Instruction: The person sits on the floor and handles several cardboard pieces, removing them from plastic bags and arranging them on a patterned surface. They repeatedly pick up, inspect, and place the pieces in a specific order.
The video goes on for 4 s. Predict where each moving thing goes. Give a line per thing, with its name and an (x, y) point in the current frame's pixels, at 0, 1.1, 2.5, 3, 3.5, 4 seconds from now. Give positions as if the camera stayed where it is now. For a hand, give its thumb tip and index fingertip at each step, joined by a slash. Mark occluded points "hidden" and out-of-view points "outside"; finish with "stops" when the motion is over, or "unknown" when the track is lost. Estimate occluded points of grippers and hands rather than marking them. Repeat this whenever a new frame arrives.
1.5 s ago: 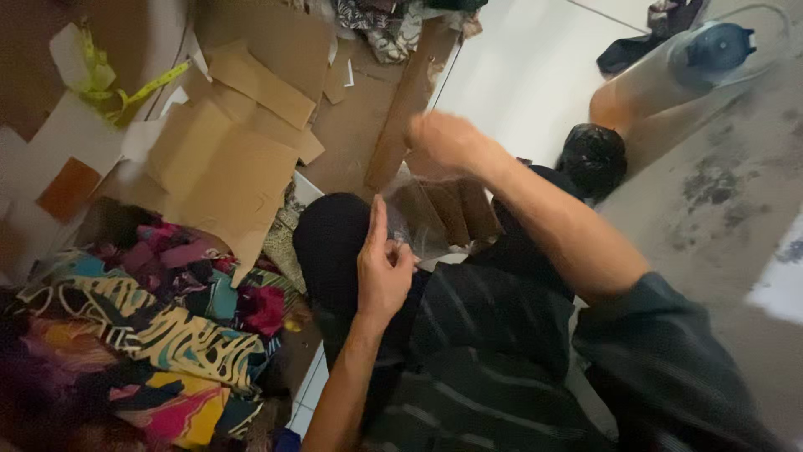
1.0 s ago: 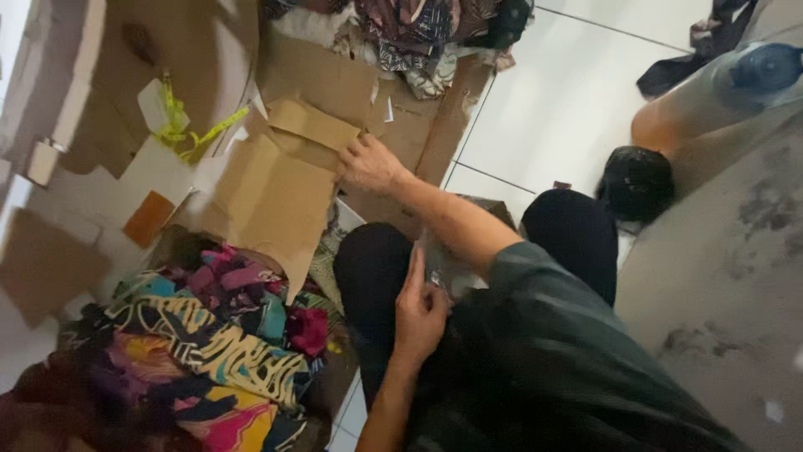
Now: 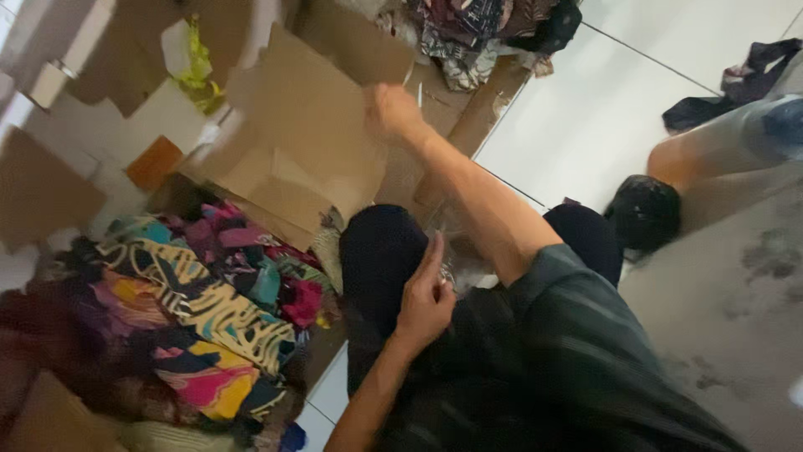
clear plastic bag of cardboard pieces: (462, 257) (461, 245) (502, 235) (498, 219) (496, 244) (494, 247)
large cardboard pattern with curved edge: (307, 119) hidden (445, 69) (638, 193) (605, 208) (566, 219)
left hand: (446, 282)/(435, 232) (447, 281)/(437, 234) (465, 256)/(453, 205) (490, 234)/(479, 178) (479, 214)/(473, 160) (482, 218)/(477, 162)

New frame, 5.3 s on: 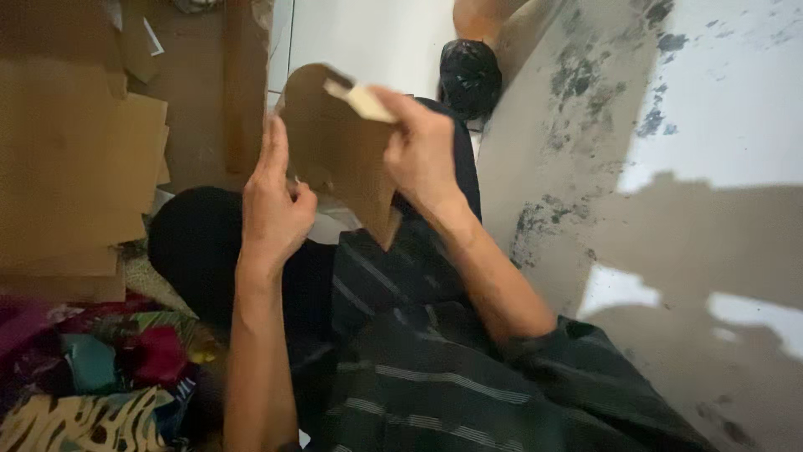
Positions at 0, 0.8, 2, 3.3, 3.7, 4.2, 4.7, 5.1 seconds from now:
clear plastic bag of cardboard pieces: (326, 211) (317, 213) (316, 155) (326, 153) (332, 165) (300, 140) (146, 139) outside
large cardboard pattern with curved edge: (341, 144) (330, 161) (372, 138) (317, 135) (306, 142) (283, 122) hidden hidden
left hand: (297, 181)/(267, 107) (303, 184)/(275, 111) (359, 199)/(348, 129) (302, 184)/(280, 116) (298, 194)/(271, 124) (262, 166)/(232, 96) unknown
right hand: (396, 119)/(370, 84) (363, 126)/(348, 100) (382, 108)/(384, 102) (325, 164)/(335, 161) (313, 153)/(322, 155) (372, 74)/(329, 99) outside (258, 115)/(253, 107)

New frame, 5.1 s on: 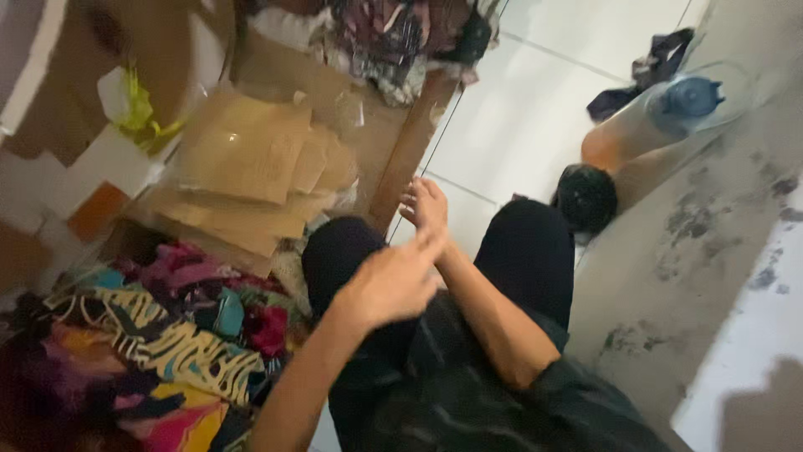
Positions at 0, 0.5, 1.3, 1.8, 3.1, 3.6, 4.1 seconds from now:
left hand: (437, 278)/(441, 231) outside unknown
right hand: (413, 184)/(410, 178) (504, 271)/(508, 263) unknown

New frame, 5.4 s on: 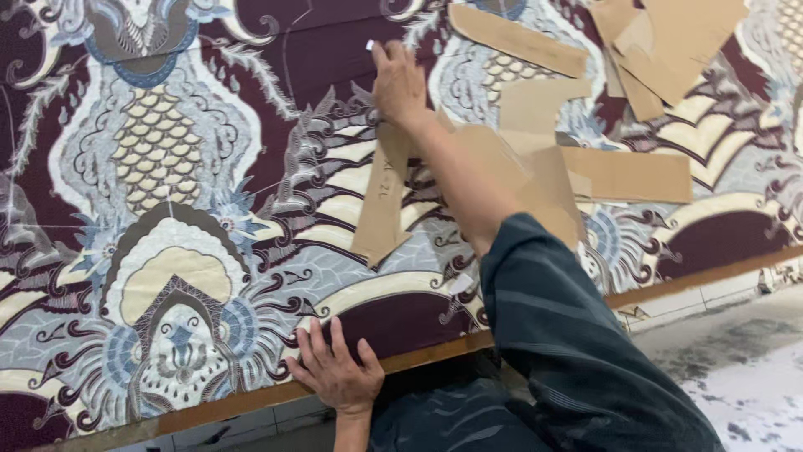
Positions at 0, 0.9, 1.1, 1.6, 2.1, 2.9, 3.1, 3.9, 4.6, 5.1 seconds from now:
cardboard cuff pattern with clipped corners: (508, 176) (508, 176) (508, 176) (508, 176) (504, 179) (492, 197) stops
cardboard collar pattern marked XL-2L: (383, 195) (383, 195) (383, 195) (385, 180) (387, 181) (302, 85) (315, 60) (312, 116) stops
long plain cardboard collar pattern: hidden hidden hidden hidden hidden hidden hidden (358, 240) (116, 291) (149, 323)
small white tailor's chalk: (371, 45) hidden hidden (297, 264) stops
left hand: (360, 340)/(334, 320) (250, 379)/(234, 358) (201, 389)/(185, 367) (197, 385)/(200, 375) (393, 255)/(360, 216) (306, 132)/(299, 120) (310, 118)/(305, 107) (396, 236)/(394, 237) (73, 313)/(82, 295) (95, 325)/(107, 307)
right hand: (381, 77)/(376, 50) (278, 276)/(272, 267) (277, 284)/(269, 278) (352, 241)/(358, 222) (480, 205)/(520, 171) (613, 132)/(621, 133) unknown

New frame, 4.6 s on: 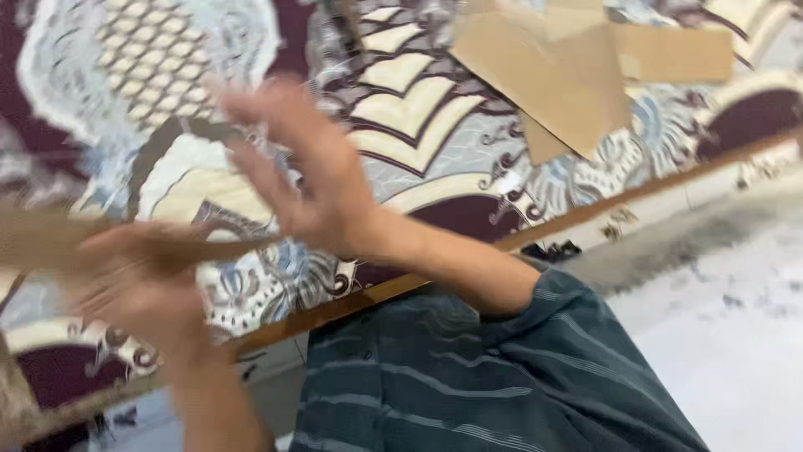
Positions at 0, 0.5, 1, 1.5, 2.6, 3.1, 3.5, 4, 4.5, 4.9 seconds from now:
cardboard collar pattern marked XL-2L: (345, 25) (345, 25) (345, 25) (345, 25) (195, 282) (206, 287) (214, 292) (206, 276) (216, 250) (205, 258)
long plain cardboard collar pattern: (125, 241) (186, 273) (248, 151) (64, 258) stops
white tailor's chalk piece: (508, 183) (508, 183) (537, 131) (475, 74) hidden hidden (390, 235) (398, 248) (400, 223) (402, 210)
left hand: (135, 237)/(134, 220) (128, 269)/(132, 251) (211, 171)/(229, 153) (294, 208)/(301, 196) (164, 296)/(162, 285) (7, 283)/outside (176, 326)/(150, 290) (75, 300)/(34, 295) (61, 318)/(32, 318) (49, 323)/(30, 304)
right hand: (256, 162)/(244, 122) (535, 125)/(535, 116) (548, 131)/(543, 128) (459, 67)/(468, 60) (374, 229)/(348, 213) (352, 222)/(337, 214) (355, 229)/(361, 240) (354, 259)/(366, 261) (352, 237)/(363, 241) (339, 203)/(361, 188)

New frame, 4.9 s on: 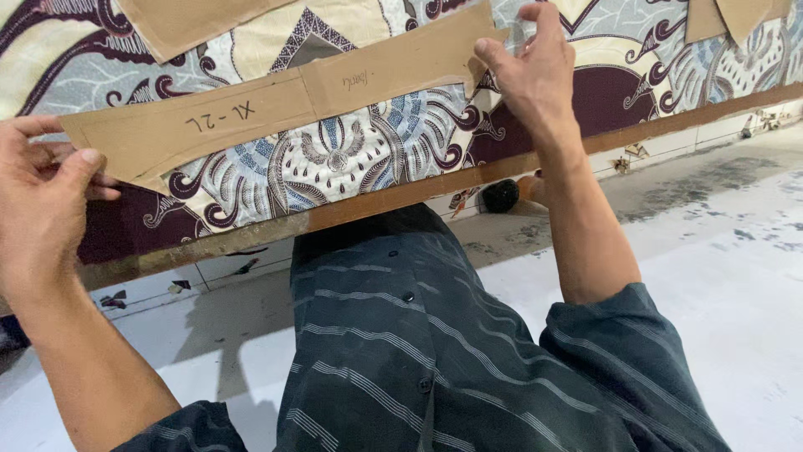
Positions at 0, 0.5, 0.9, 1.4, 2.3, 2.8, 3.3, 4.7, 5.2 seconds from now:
cardboard collar pattern marked XL-2L: (301, 98) (305, 92) (320, 135) (323, 135) (324, 147) (331, 148) stops
long plain cardboard collar pattern: (207, 19) (207, 19) (207, 19) (207, 19) (207, 19) (207, 19) outside (362, 41) (383, 33)
white tailor's chalk piece: (569, 64) (586, 37) (541, 94) (542, 96) (543, 101) hidden hidden hidden hidden
left hand: (94, 158)/(63, 127) (72, 154)/(73, 139) (117, 173)/(106, 166) (105, 173)/(102, 165) (129, 196)/(96, 186) (137, 76)/(92, 63) (72, 70)/(65, 53) unknown
right hand: (482, 46)/(511, 30) (539, 33)/(541, 47) (502, 94)/(513, 92) (504, 90)/(512, 93) (505, 98)/(513, 100) (521, 4)/(522, 11) outside (528, 29)/(536, 43) (512, 20)/(516, 35)

